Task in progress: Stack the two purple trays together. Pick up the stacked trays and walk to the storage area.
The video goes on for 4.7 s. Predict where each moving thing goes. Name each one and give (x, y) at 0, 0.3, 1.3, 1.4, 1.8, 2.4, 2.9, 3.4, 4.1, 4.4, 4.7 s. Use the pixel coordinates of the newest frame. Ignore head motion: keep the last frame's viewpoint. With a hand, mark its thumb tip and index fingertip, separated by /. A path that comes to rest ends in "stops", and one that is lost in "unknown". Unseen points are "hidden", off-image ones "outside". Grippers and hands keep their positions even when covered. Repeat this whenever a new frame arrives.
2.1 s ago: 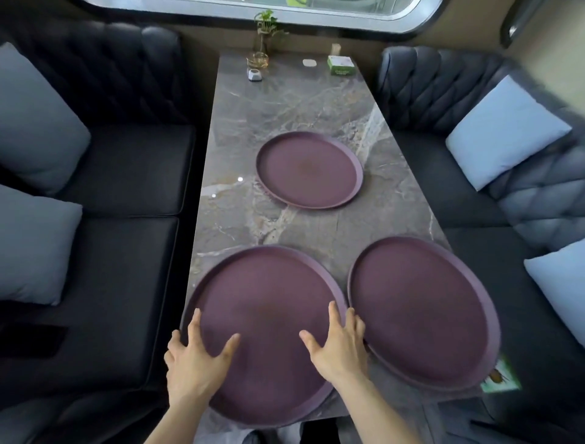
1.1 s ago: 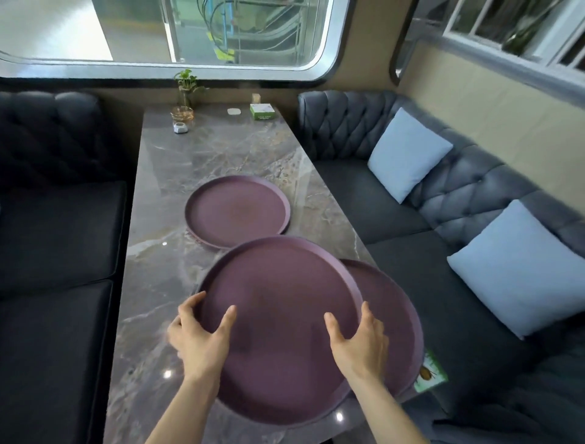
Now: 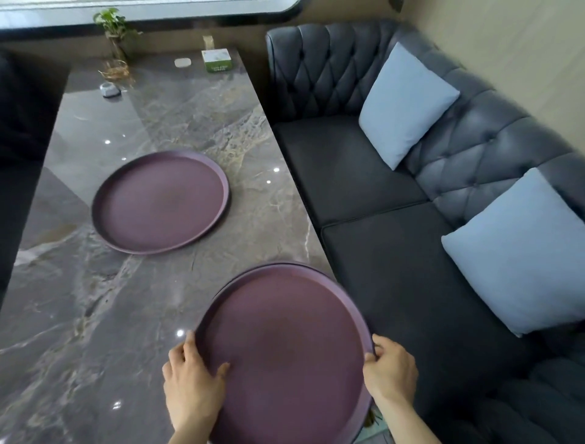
round purple tray: (283, 359) (282, 355) (289, 348) (291, 347) (287, 310) (287, 310) (287, 310) (287, 310) hidden hidden hidden
round purple tray: (161, 201) (161, 201) (161, 201) (161, 201) (161, 201) (160, 204) (180, 227) (258, 315) (285, 359) (282, 353) (278, 353)
left hand: (229, 367)/(189, 331) (208, 349)/(193, 332) (197, 341)/(190, 341) (181, 332)/(177, 337) (108, 249)/(103, 255) (113, 202)/(76, 200) (127, 220)/(101, 224) (190, 305)/(176, 299) (225, 359)/(182, 336) (239, 364)/(191, 329) (272, 373)/(233, 314)
right hand: (371, 355)/(375, 335) (369, 340)/(371, 325) (356, 320)/(365, 308) (337, 302)/(349, 287) (222, 230)/(231, 228) (183, 176)/(221, 168) (221, 186)/(255, 185) (322, 285)/(348, 280) (350, 349)/(377, 328) (346, 343)/(367, 324) (303, 357)/(333, 304)

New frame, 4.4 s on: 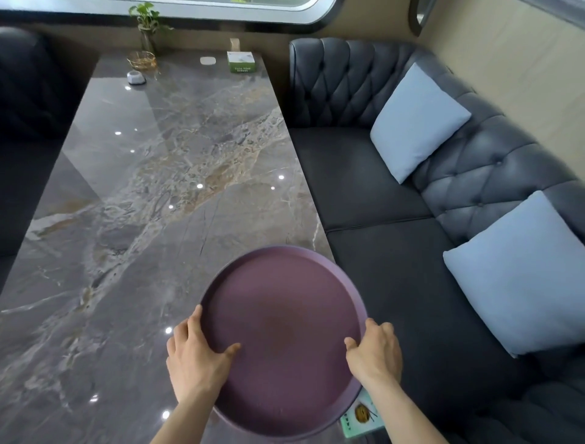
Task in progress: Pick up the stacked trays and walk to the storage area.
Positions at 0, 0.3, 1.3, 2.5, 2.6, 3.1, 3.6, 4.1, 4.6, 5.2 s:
round purple tray: (283, 341) (281, 338) (281, 330) (334, 103) (380, 87) hidden hidden hidden hidden hidden
left hand: (241, 346)/(197, 308) (273, 358)/(240, 296) (226, 306)/(194, 286) (225, 17)/(223, 1) outside unknown
right hand: (348, 337)/(369, 322) (305, 345)/(337, 297) (342, 321)/(378, 309) (499, 95)/(523, 94) outside unknown

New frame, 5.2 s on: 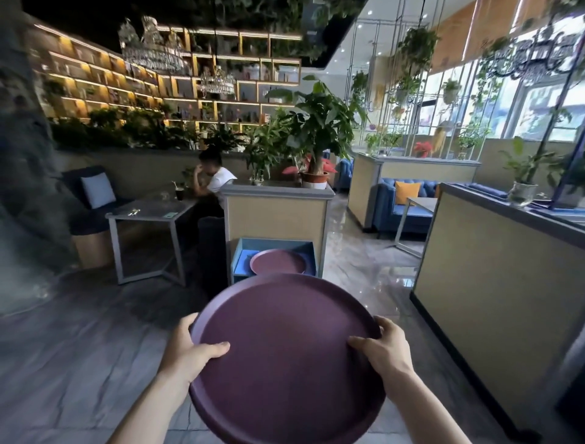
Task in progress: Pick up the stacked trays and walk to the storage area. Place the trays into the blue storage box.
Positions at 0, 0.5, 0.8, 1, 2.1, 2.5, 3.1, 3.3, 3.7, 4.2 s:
round purple tray: (287, 361) (287, 290) (282, 259) (281, 252) (279, 258) (278, 262) stops
left hand: (230, 347)/(202, 314) (252, 282)/(233, 267) (253, 254)/(239, 243) (255, 248)/(242, 240) (262, 261)/(249, 258) (261, 264)/(248, 260) (261, 263)/(249, 257) (261, 263)/(249, 257) (261, 264)/(249, 257) (261, 263)/(246, 263)
right hand: (347, 341)/(361, 322) (324, 283)/(336, 273) (312, 255)/(324, 250) (307, 249)/(319, 245) (299, 256)/(305, 256) (296, 258)/(305, 260) (291, 258)/(304, 254) (289, 260)/(304, 253) stops

